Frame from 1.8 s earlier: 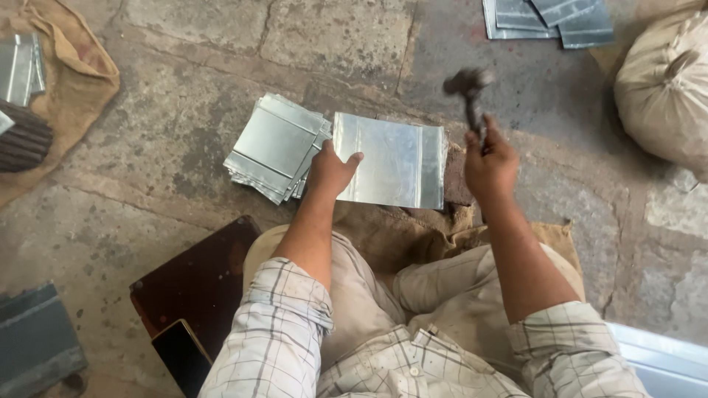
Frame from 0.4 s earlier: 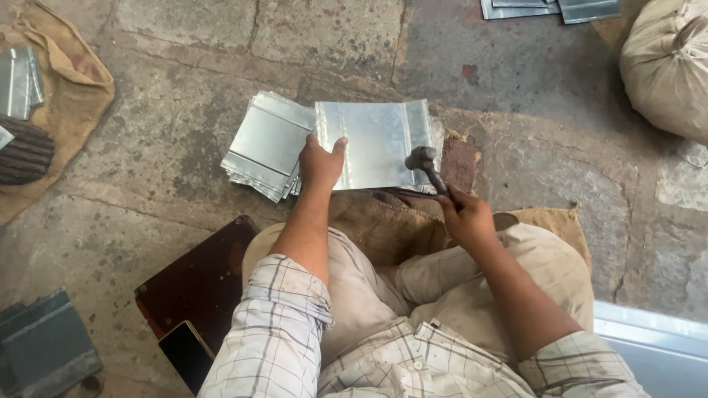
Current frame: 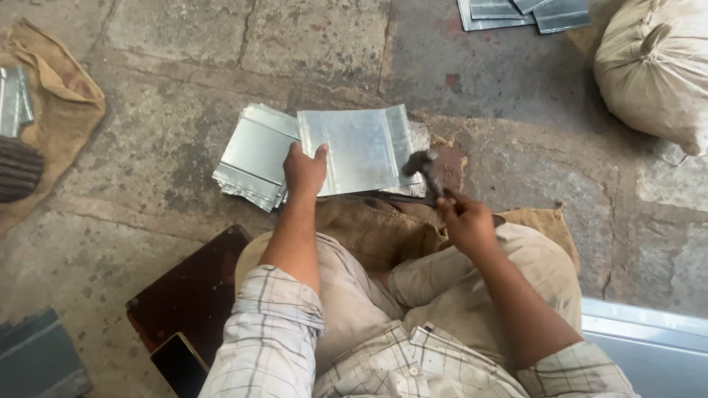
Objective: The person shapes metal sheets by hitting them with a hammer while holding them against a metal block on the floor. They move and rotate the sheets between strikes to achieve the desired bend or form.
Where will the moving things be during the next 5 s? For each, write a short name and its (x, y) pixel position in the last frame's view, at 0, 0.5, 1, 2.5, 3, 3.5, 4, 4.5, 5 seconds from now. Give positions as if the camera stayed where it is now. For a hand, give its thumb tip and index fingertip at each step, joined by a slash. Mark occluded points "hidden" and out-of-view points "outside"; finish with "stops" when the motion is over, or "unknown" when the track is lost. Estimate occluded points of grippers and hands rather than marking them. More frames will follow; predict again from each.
hammer: (429, 180) (587, 183) (505, 155) (430, 169) (457, 194) (454, 191) (456, 193) (633, 192) (476, 142)
creased metal sheet: (355, 149) (352, 146) (352, 145) (356, 164) (352, 152) (369, 162) (366, 160) (357, 148) (358, 147)
left hand: (327, 144)/(305, 144) (318, 142)/(304, 134) (317, 138)/(301, 130) (321, 150)/(311, 142) (311, 140)/(307, 156) (311, 173)/(316, 145) (329, 157)/(313, 163) (340, 147)/(302, 161) (340, 146)/(303, 158)
right hand: (442, 200)/(445, 190) (526, 201)/(519, 188) (484, 189)/(485, 178) (442, 182)/(448, 173) (454, 204)/(453, 213) (448, 197)/(447, 206) (449, 194)/(445, 199) (603, 176)/(612, 163) (480, 177)/(483, 171)

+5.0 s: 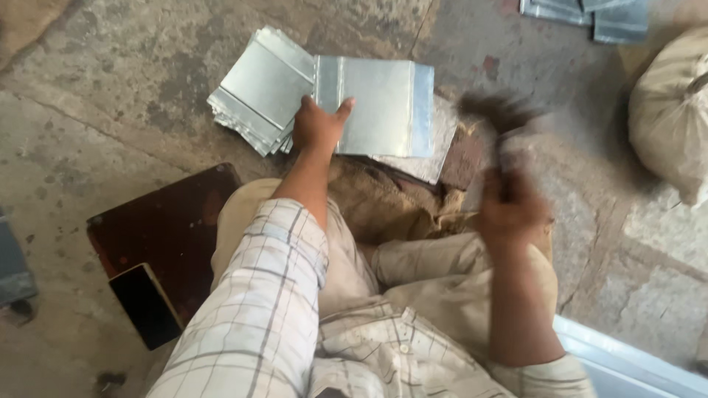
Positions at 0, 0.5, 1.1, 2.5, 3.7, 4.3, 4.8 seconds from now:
hammer: (503, 138) (433, 168) (435, 174) (482, 132) (441, 157) (437, 159) (630, 239)
creased metal sheet: (373, 107) (373, 106) (380, 112) (381, 118) (386, 126) (384, 129) (382, 131)
left hand: (355, 102)/(311, 103) (355, 102)/(311, 103) (359, 106)/(316, 104) (360, 110)/(318, 103) (365, 116)/(321, 93) stops
right hand: (496, 176)/(500, 170) (445, 183)/(452, 172) (457, 188)/(461, 175) (475, 174)/(482, 162) (450, 175)/(455, 164) (452, 177)/(457, 168) (551, 196)/(552, 188)

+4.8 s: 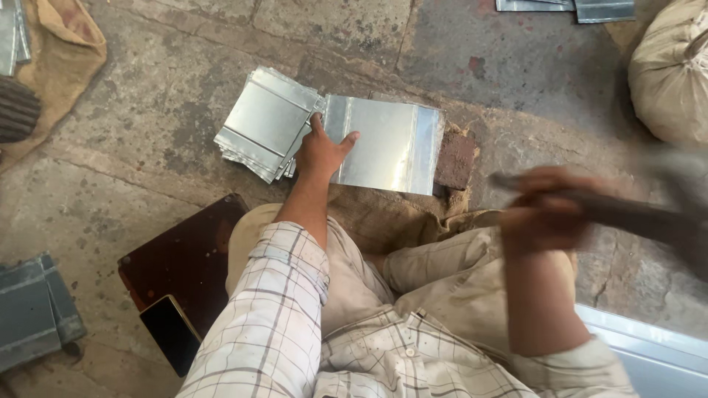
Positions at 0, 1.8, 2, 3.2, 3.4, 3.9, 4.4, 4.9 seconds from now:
hammer: (631, 216) (657, 174) (443, 149) (483, 134) (438, 128) (430, 137) (455, 121) (432, 123)
creased metal sheet: (379, 145) (371, 153) stops
right hand: (543, 184)/(544, 175) (584, 181)/(596, 159) (460, 163)/(459, 159) (474, 155)/(473, 150) (446, 163)/(453, 142) (447, 154)/(452, 139) (452, 145)/(455, 131) (441, 148)/(446, 134)

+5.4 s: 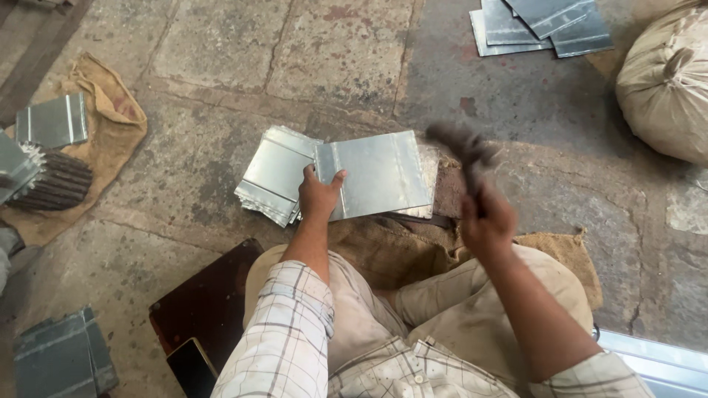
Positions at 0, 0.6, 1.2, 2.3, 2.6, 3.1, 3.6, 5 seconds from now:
hammer: (469, 164) (440, 195) (458, 212) (456, 209) (458, 213) (462, 217) (464, 215) (485, 218)
creased metal sheet: (372, 175) (361, 167) (440, 21) (531, 30) stops
left hand: (346, 171)/(312, 166) (330, 159)/(318, 167) (405, 83)/(407, 85) (173, 278)/(179, 270) (204, 243)/(207, 235) (335, 165)/(331, 162) (351, 249)/(350, 246) (294, 301)/(297, 303)
right hand: (462, 193)/(466, 179) (449, 224)/(454, 217) (445, 216)/(444, 227) (443, 224)/(447, 185) (449, 228)/(448, 192) (461, 246)/(457, 242) (459, 242)/(455, 234) (492, 237)/(485, 231)

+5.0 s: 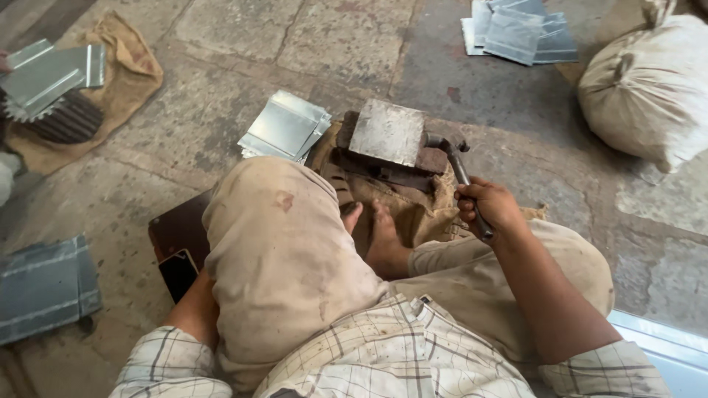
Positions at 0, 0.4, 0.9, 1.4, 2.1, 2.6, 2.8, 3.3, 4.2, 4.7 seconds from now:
hammer: (459, 169) (453, 179) (470, 173) (436, 162) (437, 183) (450, 190) (450, 194) (457, 188) (450, 197) (434, 179)
creased metal sheet: (283, 126) (283, 126) (283, 126) (283, 126) (283, 126) (289, 137) (286, 133) (287, 129) (309, 116) (268, 43)
left hand: (282, 236)/(283, 243) (409, 236)/(399, 233) (356, 229)/(353, 238) (294, 224)/(300, 238) (281, 153)/(268, 160) (269, 145)/(261, 164) (266, 144)/(258, 157) (261, 141)/(234, 131) (304, 121)/(294, 118) (226, 35)/(226, 32)
right hand: (463, 185)/(458, 182) (455, 192)/(454, 192) (470, 188)/(471, 188) (436, 178)/(437, 178) (438, 214)/(434, 211) (446, 219)/(446, 233) (445, 220)/(445, 230) (449, 211)/(447, 220) (442, 220)/(444, 232) (418, 199)/(421, 205)

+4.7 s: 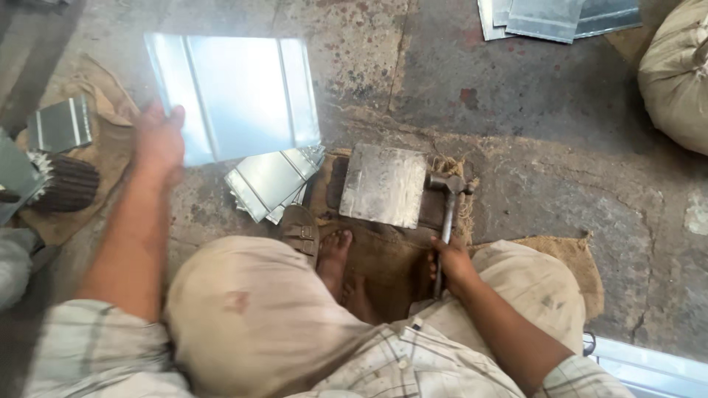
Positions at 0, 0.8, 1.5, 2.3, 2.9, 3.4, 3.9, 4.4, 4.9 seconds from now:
hammer: (449, 212) (453, 215) (499, 198) (621, 290) (573, 189) (444, 201) (472, 214) (539, 249) (577, 194)
creased metal sheet: (234, 97) (344, 129) (383, 167) (382, 158) stops
left hand: (183, 107)/(184, 100) (297, 118)/(296, 112) (355, 182)/(327, 166) (356, 174)/(331, 160) (353, 171)/(320, 148) (355, 169)/(321, 142) (353, 167)/(328, 147) (354, 170)/(323, 139) (353, 175)/(322, 141)
right hand: (432, 237)/(436, 244) (440, 237)/(443, 240) (483, 252)/(491, 246) (547, 261)/(545, 272) (519, 229)/(521, 238) (463, 261)/(467, 256) (469, 253)/(474, 240) (567, 258)/(557, 249) (525, 214)/(525, 220)

